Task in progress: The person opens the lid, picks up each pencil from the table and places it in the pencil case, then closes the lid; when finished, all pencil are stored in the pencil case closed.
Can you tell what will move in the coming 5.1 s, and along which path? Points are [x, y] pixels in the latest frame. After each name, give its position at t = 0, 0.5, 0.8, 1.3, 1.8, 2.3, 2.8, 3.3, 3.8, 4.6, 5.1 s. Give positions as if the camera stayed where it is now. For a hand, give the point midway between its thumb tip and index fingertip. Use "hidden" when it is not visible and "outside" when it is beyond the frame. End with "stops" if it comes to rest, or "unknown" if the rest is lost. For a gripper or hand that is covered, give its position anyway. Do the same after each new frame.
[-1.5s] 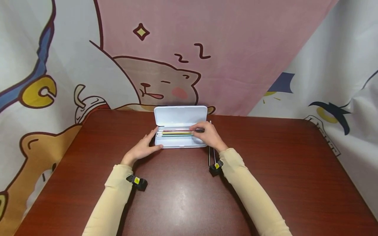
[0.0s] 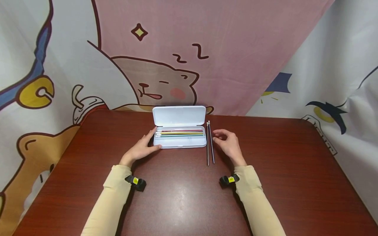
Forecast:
blue pencil: [211, 142] [211, 142] [212, 142] [215, 139] [221, 138] [220, 139] [215, 140] [204, 137] [191, 134] [177, 132] [179, 136]
right hand: [218, 136] [216, 139] [216, 140] [220, 138] [227, 140] [228, 143] [223, 144] [214, 140] [201, 136] [186, 132] [186, 132]

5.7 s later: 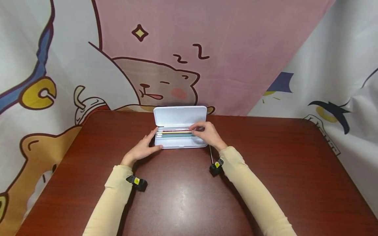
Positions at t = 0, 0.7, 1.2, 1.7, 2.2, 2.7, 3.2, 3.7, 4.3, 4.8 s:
black pencil: [210, 146] [210, 146] [210, 146] [210, 144] [216, 141] [223, 140] [217, 140] [202, 136] [187, 129] [179, 127]
right hand: [195, 131] [209, 134] [215, 140] [214, 143] [220, 141] [230, 143] [225, 143] [210, 137] [196, 130] [189, 128]

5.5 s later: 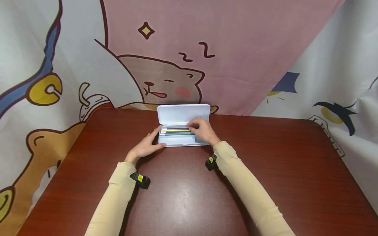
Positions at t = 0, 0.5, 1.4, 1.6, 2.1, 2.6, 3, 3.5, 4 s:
white hinged pencil case: [184, 125] [184, 125] [184, 126] [184, 128] [185, 131] [184, 134] stops
right hand: [193, 128] [199, 123] [211, 111] [211, 114] [212, 121] [213, 127] [214, 130] [212, 138] [210, 139]

